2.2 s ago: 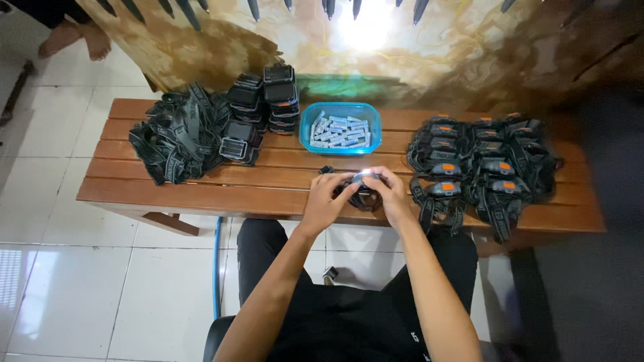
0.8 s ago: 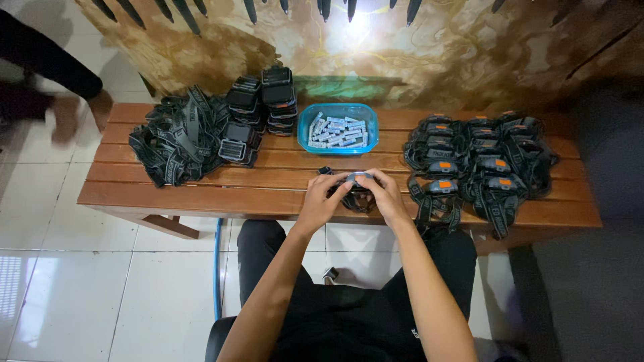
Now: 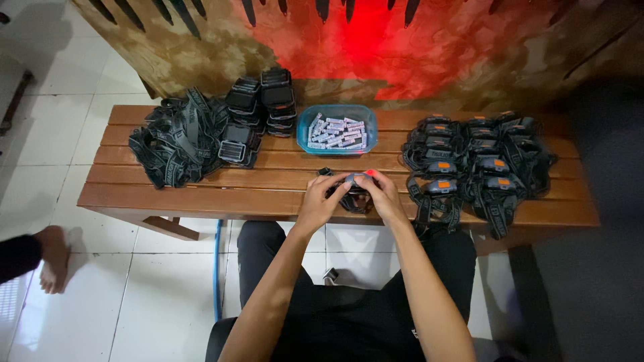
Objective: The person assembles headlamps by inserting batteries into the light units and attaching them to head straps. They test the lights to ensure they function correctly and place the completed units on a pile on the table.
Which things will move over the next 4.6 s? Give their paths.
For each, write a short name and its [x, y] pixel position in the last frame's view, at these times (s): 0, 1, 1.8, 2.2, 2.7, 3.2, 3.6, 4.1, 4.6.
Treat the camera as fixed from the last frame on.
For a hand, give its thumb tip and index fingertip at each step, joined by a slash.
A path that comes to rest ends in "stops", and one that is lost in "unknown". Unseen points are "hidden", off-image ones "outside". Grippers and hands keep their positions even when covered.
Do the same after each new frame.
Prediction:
gray and orange headlamp with strap: [358, 181] [358, 181] [358, 181] [359, 182] [356, 183] [353, 177] [361, 165] [402, 183] [442, 201]
left hand: [349, 185]/[350, 175] [350, 186]/[349, 175] [351, 190]/[349, 172] [353, 194]/[348, 170] [352, 194]/[350, 171] [349, 182]/[345, 170] [352, 166]/[352, 159] [393, 182]/[388, 169] [442, 212]/[441, 186]
right hand: [354, 178]/[356, 176] [356, 179]/[356, 176] [353, 185]/[355, 171] [351, 192]/[355, 170] [352, 191]/[354, 171] [354, 191]/[360, 170] [399, 200]/[397, 188] [399, 211]/[418, 176] [439, 212]/[442, 191]

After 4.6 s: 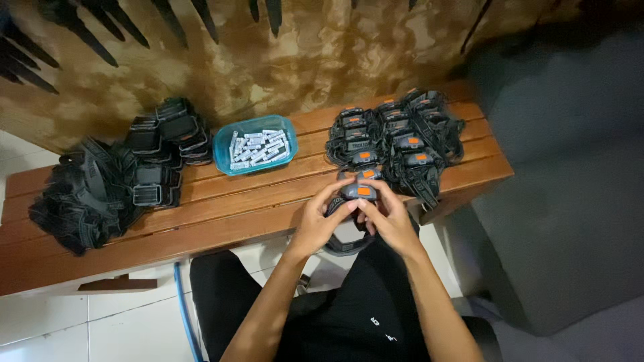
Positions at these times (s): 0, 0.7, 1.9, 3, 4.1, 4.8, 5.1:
gray and orange headlamp with strap: [360, 192] [405, 186] [456, 138] [453, 135] [451, 140] stops
black headlamp unit with hinged lid: [148, 187] [148, 187] [148, 187] [148, 187] [145, 188] [161, 191] [263, 193]
left hand: [360, 203]/[355, 178] [405, 195]/[394, 177] [456, 157]/[456, 141] [304, 173]/[304, 166] [145, 195]/[113, 197] [183, 198]/[139, 192] [276, 205]/[242, 187]
right hand: [361, 203]/[360, 181] [404, 201]/[402, 176] [461, 146]/[459, 125] [464, 138]/[465, 124] [276, 193]/[273, 190] [279, 183]/[276, 181] [277, 183]/[275, 178]

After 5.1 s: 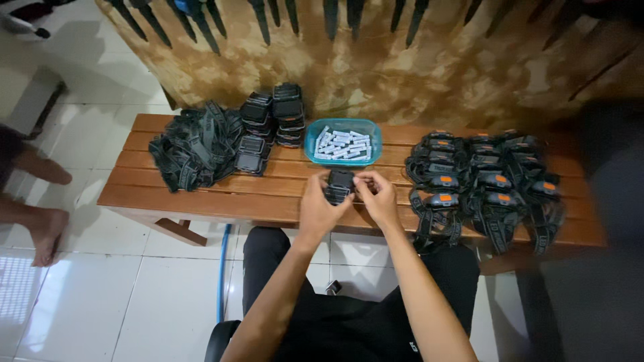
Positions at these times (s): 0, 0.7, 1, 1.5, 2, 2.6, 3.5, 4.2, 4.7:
white AAA battery: hidden hidden hidden hidden hidden [368, 146] [394, 183] [356, 187] [347, 184]
left hand: [352, 199]/[327, 175] [322, 170]/[322, 170] [318, 174]/[319, 176] [323, 175]/[320, 181] [323, 176]/[320, 182] [332, 178]/[325, 181] [350, 207]/[343, 173] [348, 202]/[337, 180] [347, 203]/[337, 179]
right hand: [355, 181]/[355, 176] [360, 178]/[364, 174] [367, 173]/[368, 170] [358, 150]/[358, 147] [359, 152]/[358, 147] [371, 144]/[367, 135] [405, 176]/[398, 175] [356, 176]/[355, 170] [345, 181]/[347, 177]

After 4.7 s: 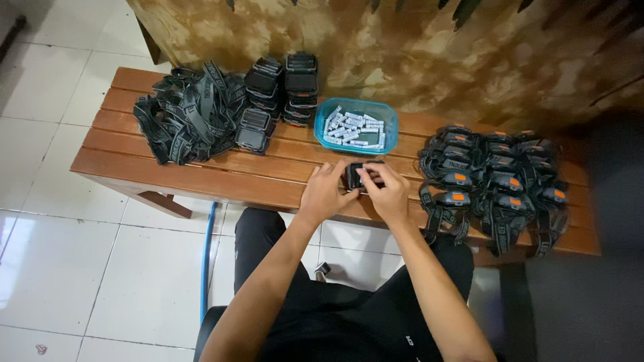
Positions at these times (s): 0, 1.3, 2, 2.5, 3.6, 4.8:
white AAA battery: hidden hidden hidden [365, 137] [400, 176] [368, 187]
right hand: [360, 171]/[364, 167] [372, 143]/[368, 139] [363, 145]/[365, 142] [364, 146]/[365, 143] [411, 176]/[399, 170] [368, 193]/[365, 183]

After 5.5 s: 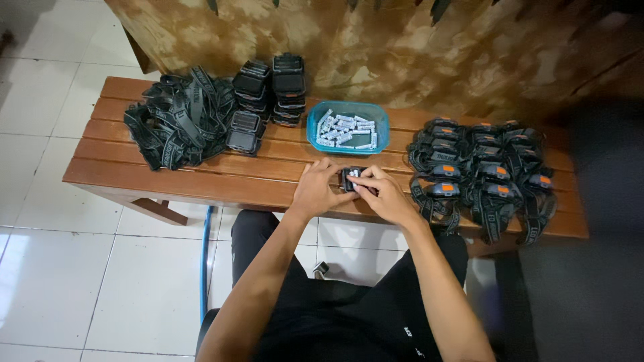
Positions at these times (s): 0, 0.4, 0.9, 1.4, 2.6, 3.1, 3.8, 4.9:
black headlamp unit with hinged lid: [356, 179] [354, 179] [355, 179] [356, 175] [354, 175] [351, 177] [342, 174] [344, 174]
left hand: [355, 196]/[349, 169] [353, 196]/[349, 169] [354, 198]/[350, 169] [355, 194]/[348, 162] [348, 179]/[345, 174] [350, 174]/[344, 173] [341, 170]/[330, 168] [342, 172]/[330, 168]
right hand: [358, 188]/[349, 179] [356, 189]/[352, 162] [354, 187]/[351, 163] [365, 173]/[377, 160] [352, 181]/[364, 157] [353, 186]/[359, 156] [372, 139]/[373, 136] [368, 143]/[371, 124]

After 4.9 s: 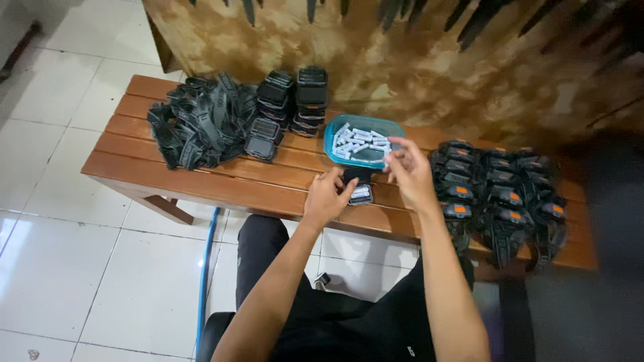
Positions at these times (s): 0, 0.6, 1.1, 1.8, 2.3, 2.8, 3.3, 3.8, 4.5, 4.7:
white AAA battery: [387, 159] [388, 191] [386, 193] [382, 193] [383, 193] [371, 196] [367, 192] [368, 190] [366, 197] [364, 196]
left hand: [356, 184]/[345, 179] [355, 188]/[345, 181] [370, 214]/[358, 171] [355, 209]/[353, 172] [357, 206]/[356, 168] [365, 208]/[362, 177] [363, 204]/[360, 182] [362, 205]/[361, 183] [364, 201]/[358, 188] [362, 198]/[356, 192]
right hand: [386, 157]/[389, 139] [386, 196]/[387, 182] [392, 191]/[387, 185] [388, 190]/[383, 186] [390, 191]/[384, 186] [374, 199]/[371, 194] [368, 197]/[368, 193] [368, 197]/[364, 193] [373, 201]/[374, 194] [365, 202]/[381, 185]

